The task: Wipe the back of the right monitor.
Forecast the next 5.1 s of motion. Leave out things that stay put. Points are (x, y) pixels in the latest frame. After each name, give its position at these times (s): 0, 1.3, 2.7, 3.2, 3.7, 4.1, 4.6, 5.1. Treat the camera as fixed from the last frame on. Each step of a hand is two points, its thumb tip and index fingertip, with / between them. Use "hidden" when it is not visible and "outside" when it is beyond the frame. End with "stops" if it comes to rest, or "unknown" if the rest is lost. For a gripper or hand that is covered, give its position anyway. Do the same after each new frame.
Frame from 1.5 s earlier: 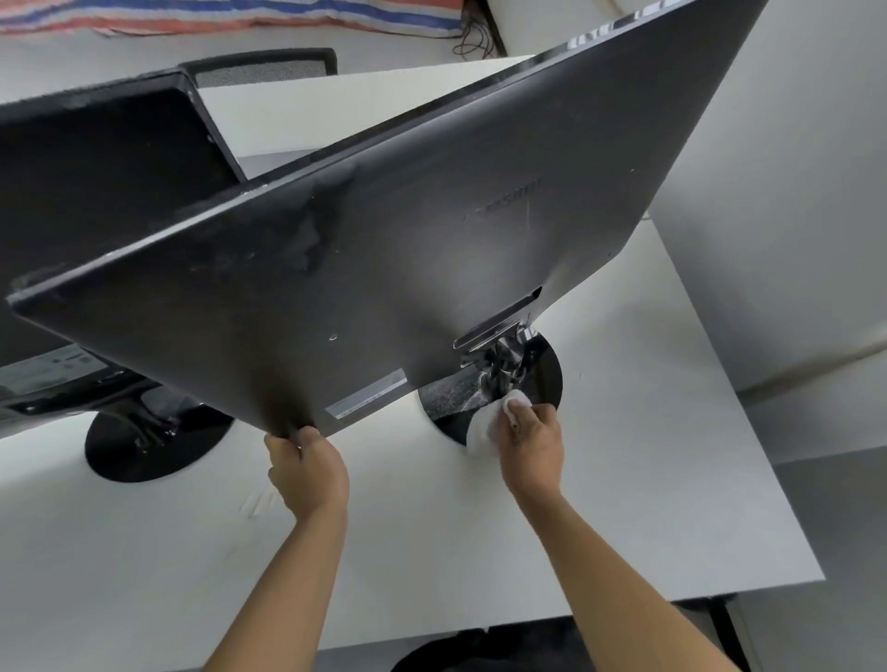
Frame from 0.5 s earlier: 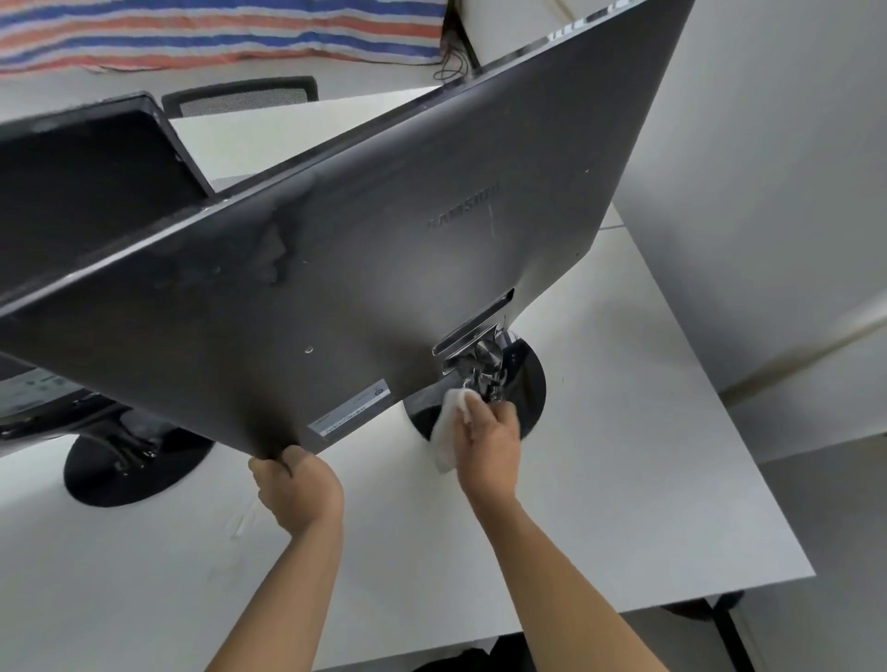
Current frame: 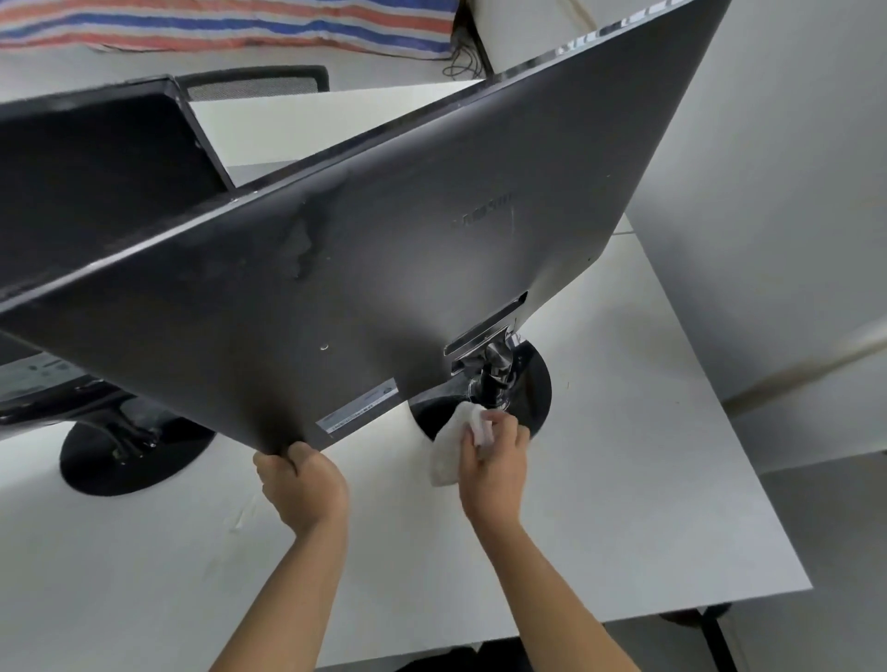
white cleaning cloth: (456, 441) (433, 424) (517, 344) (424, 405) hidden hidden hidden hidden
right hand: (467, 431)/(481, 417) (442, 445)/(430, 426) (537, 367)/(510, 345) (446, 445)/(430, 402) (384, 419)/(369, 399) (429, 389)/(436, 372) (462, 403)/(454, 389) (456, 396)/(442, 387)

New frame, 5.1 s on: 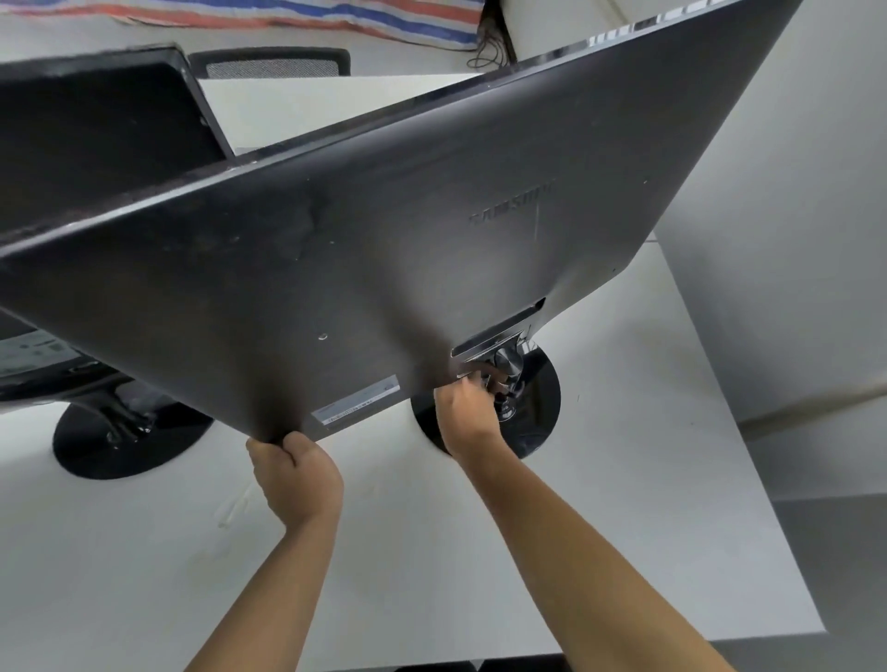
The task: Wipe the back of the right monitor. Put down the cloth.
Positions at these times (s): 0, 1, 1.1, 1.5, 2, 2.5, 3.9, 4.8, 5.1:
black Samsung monitor with narrow label: (441, 240) (449, 224) (451, 222) (471, 221) (526, 208) (548, 203) stops
white cleaning cloth: hidden (480, 431) (402, 471) (389, 414) (532, 397) (461, 484) (426, 555) outside outside
left hand: (289, 445)/(270, 427) (282, 409)/(277, 404) (279, 405)/(278, 398) (292, 393)/(290, 390) (358, 328)/(336, 348) (355, 402)/(365, 392) (361, 527)/(356, 505) outside outside
right hand: (460, 403)/(446, 391) (497, 477)/(469, 436) (438, 475)/(403, 458) (415, 406)/(403, 414) (546, 380)/(550, 414) (498, 432)/(470, 460) (511, 479)/(503, 512) outside/(99, 538) (11, 593)/(26, 525)

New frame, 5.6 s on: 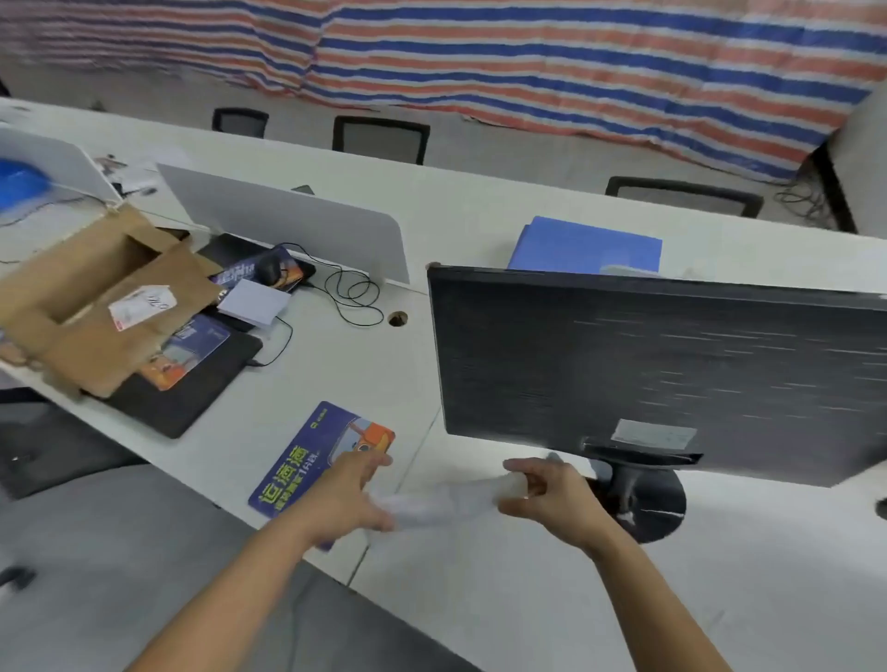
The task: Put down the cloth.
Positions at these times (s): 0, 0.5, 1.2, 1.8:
white cleaning cloth: (446, 502) (359, 465) (349, 487) (326, 484)
left hand: (393, 525)/(391, 464) (294, 443)/(305, 441) (313, 458)/(316, 453) (303, 453)/(303, 455)
right hand: (503, 506)/(505, 471) (419, 448)/(412, 457) (400, 467)/(410, 473) (372, 492)/(387, 495)

